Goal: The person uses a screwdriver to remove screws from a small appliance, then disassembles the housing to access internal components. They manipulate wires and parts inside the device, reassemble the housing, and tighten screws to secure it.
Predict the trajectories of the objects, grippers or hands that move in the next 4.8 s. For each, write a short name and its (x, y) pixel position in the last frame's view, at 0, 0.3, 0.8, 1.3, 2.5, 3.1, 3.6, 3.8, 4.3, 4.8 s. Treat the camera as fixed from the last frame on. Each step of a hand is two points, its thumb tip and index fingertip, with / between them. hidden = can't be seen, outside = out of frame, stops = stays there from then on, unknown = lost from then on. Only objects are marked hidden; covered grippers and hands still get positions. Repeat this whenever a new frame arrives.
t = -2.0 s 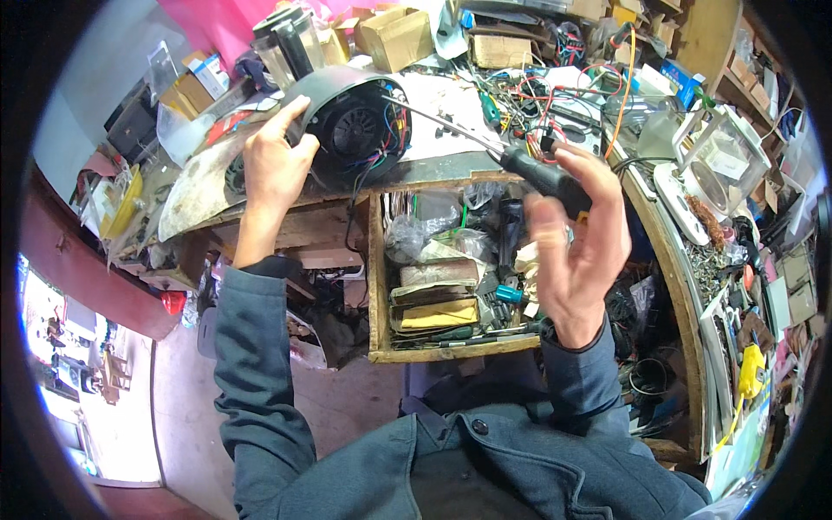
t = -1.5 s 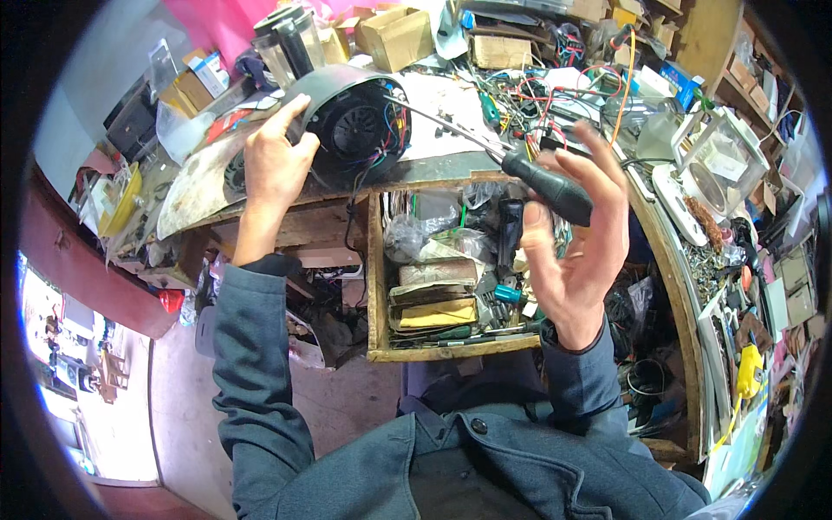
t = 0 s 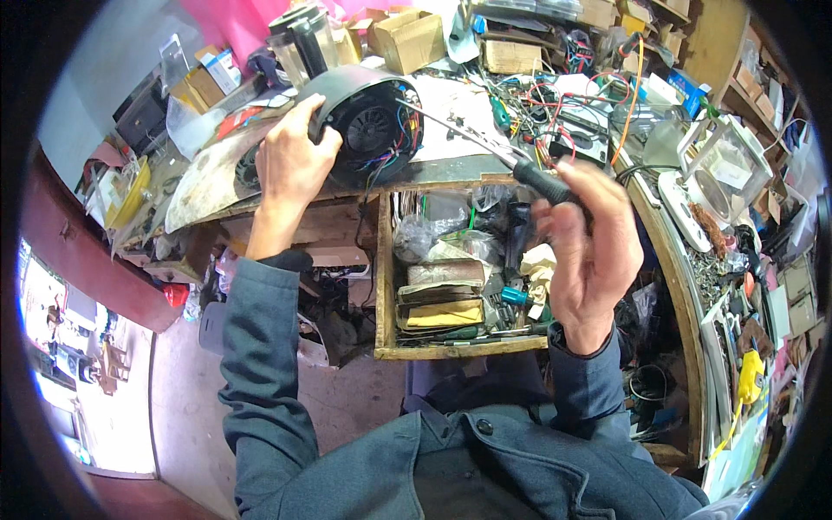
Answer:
left hand: (329, 127)/(318, 99) (349, 96)/(329, 92) (334, 83)/(327, 75) (319, 82)/(316, 76) (306, 74)/(303, 71) (309, 72)/(308, 68) (311, 70)/(307, 64) (309, 70)/(307, 66) (306, 63)/(301, 59) (315, 66)/(310, 62)
right hand: (557, 220)/(561, 173) (554, 209)/(563, 168) (524, 161)/(540, 115) (521, 151)/(521, 129) (485, 203)/(474, 186) (470, 188)/(462, 170) (477, 189)/(469, 169) (471, 181)/(487, 149) (475, 165)/(485, 137) (483, 150)/(482, 115)

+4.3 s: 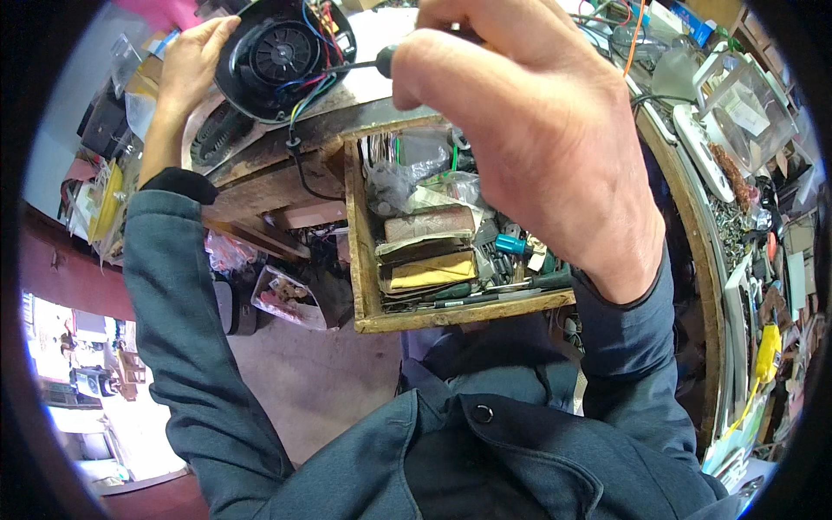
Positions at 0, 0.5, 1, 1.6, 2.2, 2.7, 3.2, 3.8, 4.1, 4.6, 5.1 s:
right hand: (427, 93)/(434, 49) (434, 69)/(422, 17) (439, 91)/(413, 36) (453, 124)/(400, 55) (426, 143)/(417, 120) (434, 106)/(430, 89) (433, 76)/(428, 63) (436, 92)/(428, 73) (437, 83)/(435, 67) (433, 74)/(438, 45) (501, 69)/(504, 45)

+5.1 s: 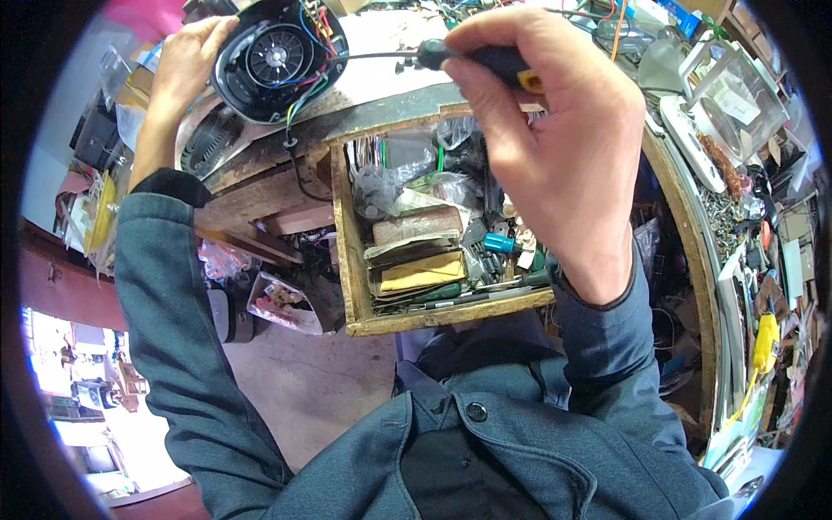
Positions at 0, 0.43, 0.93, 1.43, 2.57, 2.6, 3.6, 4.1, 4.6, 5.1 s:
right hand: (466, 67)/(467, 43) (485, 26)/(494, 12) (452, 75)/(467, 57) (442, 88)/(468, 72) (430, 95)/(474, 83) (430, 96)/(475, 83) (433, 63)/(458, 22) (456, 86)/(440, 16) (445, 80)/(440, 14) (469, 81)/(423, 17)

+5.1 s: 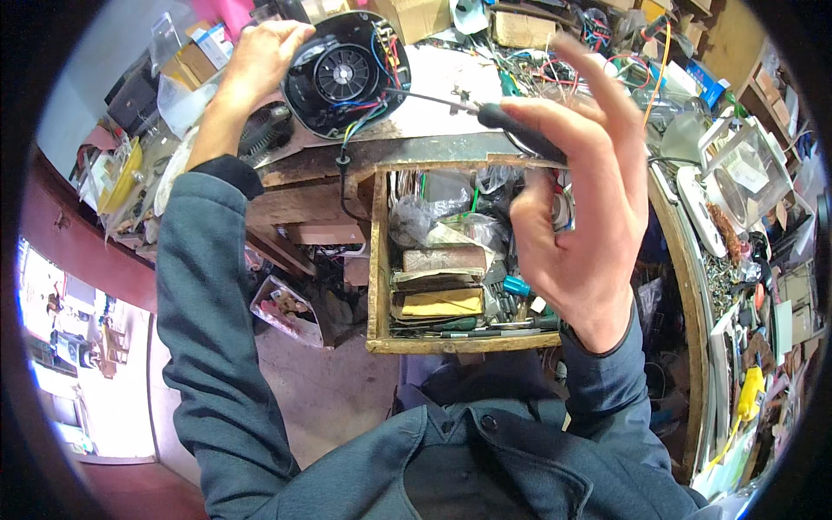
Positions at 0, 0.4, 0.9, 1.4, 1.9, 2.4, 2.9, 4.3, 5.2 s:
left hand: (309, 29)/(308, 29) (310, 26)/(304, 24) (312, 26)/(307, 23) (309, 30)/(304, 28) (307, 30)/(302, 27) (305, 33)/(302, 29) (307, 33)/(305, 29) (301, 40)/(303, 35) (246, 92)/(268, 64)
right hand: (546, 150)/(528, 95) (533, 133)/(532, 93) (532, 131)/(538, 93) (541, 169)/(526, 117) (535, 134)/(538, 99) (526, 149)/(528, 117) (540, 190)/(528, 142) (674, 259)/(679, 260) (573, 171)/(579, 152)

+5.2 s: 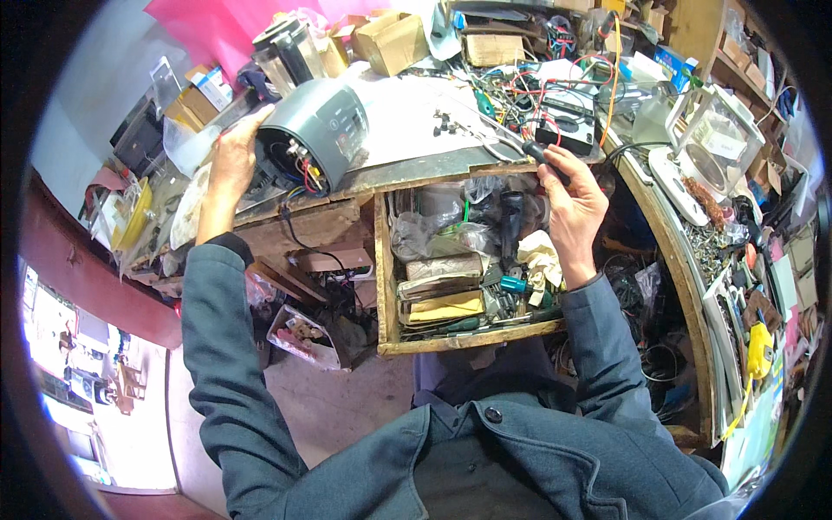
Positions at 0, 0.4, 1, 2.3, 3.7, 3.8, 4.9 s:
left hand: (252, 133)/(269, 107) (272, 140)/(254, 116) (313, 155)/(248, 115) (318, 170)/(256, 117) (333, 169)/(276, 114) (332, 169)/(275, 115) (301, 153)/(253, 119)
right hand: (543, 170)/(546, 152) (508, 133)/(506, 118) (488, 143)/(489, 132) (358, 147)/(360, 146) (335, 120)/(351, 121) (334, 120)/(349, 122) (359, 160)/(359, 151)

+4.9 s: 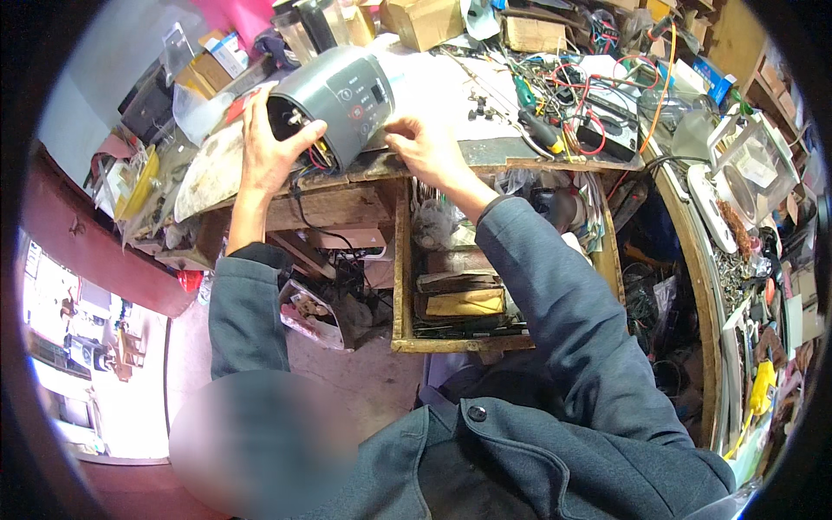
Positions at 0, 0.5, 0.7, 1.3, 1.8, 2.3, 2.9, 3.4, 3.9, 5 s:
left hand: (322, 127)/(270, 86) (307, 118)/(266, 89) (310, 119)/(269, 85) (309, 121)/(273, 87) (317, 133)/(273, 86) (329, 141)/(275, 87) (332, 144)/(278, 87) stops
right hand: (386, 138)/(386, 128) (367, 145)/(374, 146) (370, 144)/(376, 144) (375, 144)/(375, 143) (387, 81)/(385, 72) (379, 74)/(374, 65) (383, 63)/(382, 62) (391, 63)/(385, 62) (385, 74)/(383, 66) (390, 64)/(384, 67)

